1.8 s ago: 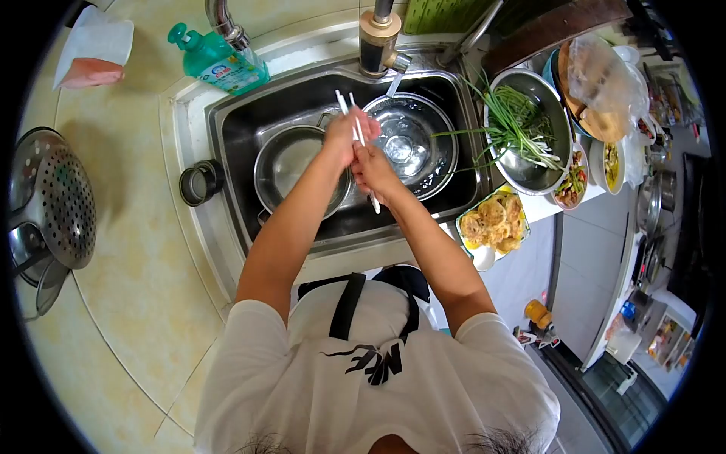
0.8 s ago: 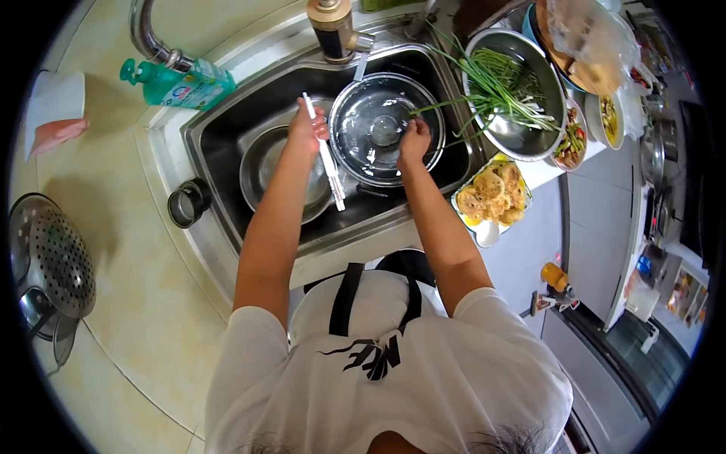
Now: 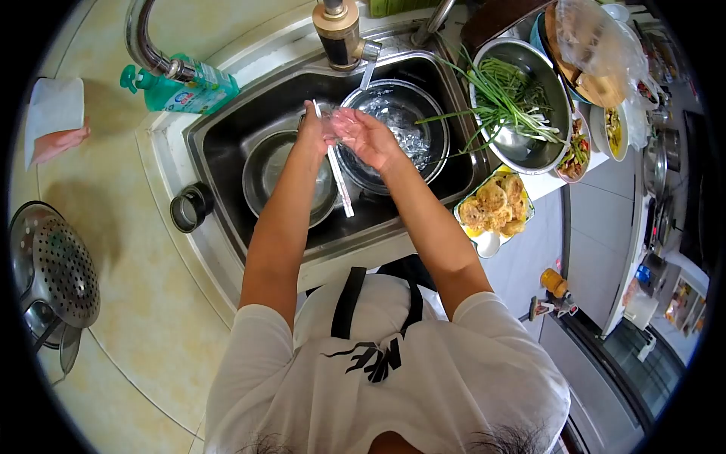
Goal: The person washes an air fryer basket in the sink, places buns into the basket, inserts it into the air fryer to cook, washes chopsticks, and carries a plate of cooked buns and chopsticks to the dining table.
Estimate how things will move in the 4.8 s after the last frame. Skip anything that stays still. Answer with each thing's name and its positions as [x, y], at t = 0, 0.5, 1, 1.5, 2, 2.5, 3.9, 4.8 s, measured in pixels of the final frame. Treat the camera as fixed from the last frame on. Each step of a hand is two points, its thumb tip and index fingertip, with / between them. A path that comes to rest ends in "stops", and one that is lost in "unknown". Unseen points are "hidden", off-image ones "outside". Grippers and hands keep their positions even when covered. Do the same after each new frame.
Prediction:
bunch of white chopsticks: [334, 160] [326, 163] [334, 154] [330, 159] [334, 156] [335, 154] [371, 174] [453, 287]
left hand: [313, 97]/[328, 113] [325, 105]/[331, 108] [325, 114]/[327, 109] [313, 103]/[321, 116] [321, 109]/[326, 113] [297, 98]/[314, 104] [362, 118]/[367, 129] [431, 257]/[433, 262]
right hand: [357, 111]/[345, 109] [360, 109]/[346, 110] [372, 121]/[359, 119] [374, 123]/[363, 119] [372, 128]/[363, 125] [336, 161]/[333, 135] [370, 174]/[366, 178] [460, 301]/[462, 296]

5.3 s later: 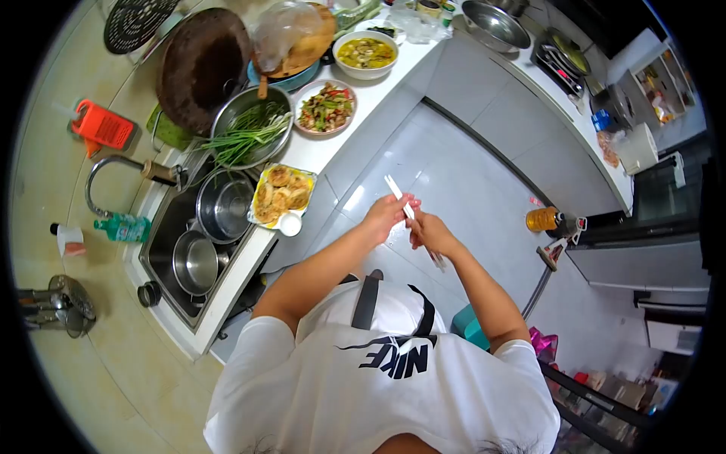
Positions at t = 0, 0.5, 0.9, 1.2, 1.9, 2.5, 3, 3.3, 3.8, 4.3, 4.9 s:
bunch of white chopsticks: [413, 219] [443, 126] [469, 66] [472, 48] [458, 48] [378, 127] [314, 157] [310, 164] [375, 147] [530, 135] [606, 182]
square yellow plate of buns: [281, 197] [281, 197] [281, 197] [281, 197] [281, 197] [281, 197] [281, 197] [281, 196] [336, 179] [492, 128] [587, 155]
left hand: [406, 196]/[411, 197] [439, 96]/[447, 105] [461, 82]/[466, 91] [466, 66]/[468, 74] [397, 188]/[395, 200] [307, 254]/[310, 251] [293, 236]/[290, 227] [295, 236]/[292, 228] [351, 225]/[336, 214] [485, 155]/[474, 143] [579, 145]/[577, 147]
right hand: [407, 222]/[408, 228] [441, 118]/[431, 121] [467, 60]/[461, 61] [468, 44]/[463, 49] [455, 59]/[456, 65] [393, 136]/[388, 139] [329, 170]/[316, 167] [324, 179]/[316, 179] [382, 163]/[372, 164] [528, 147]/[520, 144] [603, 178]/[598, 177]

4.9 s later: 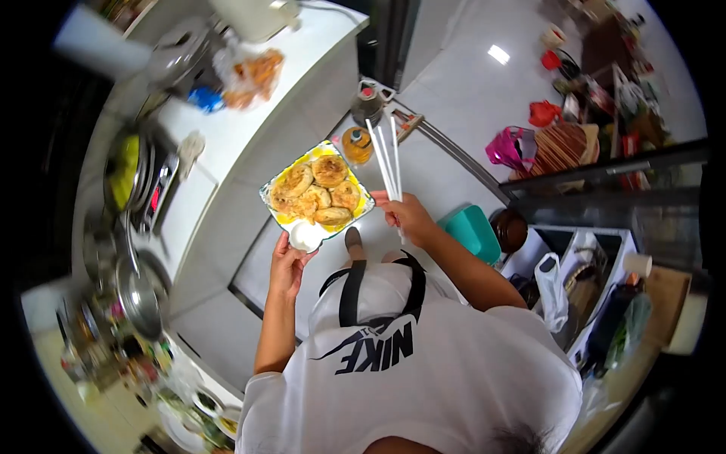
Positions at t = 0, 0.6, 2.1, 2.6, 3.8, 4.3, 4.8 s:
bunch of white chopsticks: [390, 176] [537, 134] [587, 35] [579, 8] outside outside outside
square yellow plate of buns: [316, 193] [497, 94] [573, 10] outside outside outside outside
left hand: [303, 252]/[298, 226] [466, 110]/[468, 100] [565, 7]/[563, 8] outside outside outside outside
right hand: [385, 204]/[372, 196] [526, 139]/[519, 130] [584, 33]/[580, 31] [576, 5]/[573, 4] outside outside outside

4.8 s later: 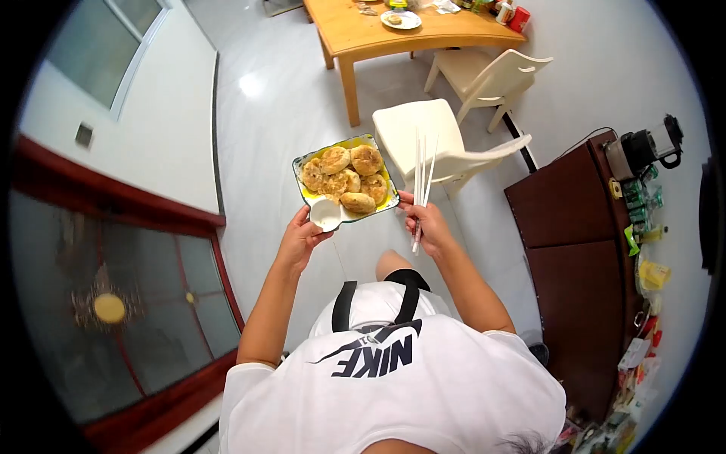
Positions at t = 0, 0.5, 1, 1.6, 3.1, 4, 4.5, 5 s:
bunch of white chopsticks: [421, 191] [400, 91] [396, 79] [386, 97] [329, 40] [329, 32] [329, 37] [333, 11]
square yellow plate of buns: [345, 180] [339, 83] [339, 61] [338, 63] [359, 40] stops
left hand: [319, 229]/[320, 203] [316, 112]/[320, 101] [309, 80]/[317, 75] [298, 76]/[312, 68] [295, 80]/[303, 77] [292, 83]/[300, 81] [287, 87]/[296, 84] [284, 86]/[292, 84]
right hand: [408, 210]/[399, 195] [388, 102]/[381, 98] [380, 85]/[377, 83] [366, 96]/[371, 94] [325, 64]/[337, 49] [331, 42]/[338, 38] [328, 41]/[335, 34] [320, 21]/[327, 24]

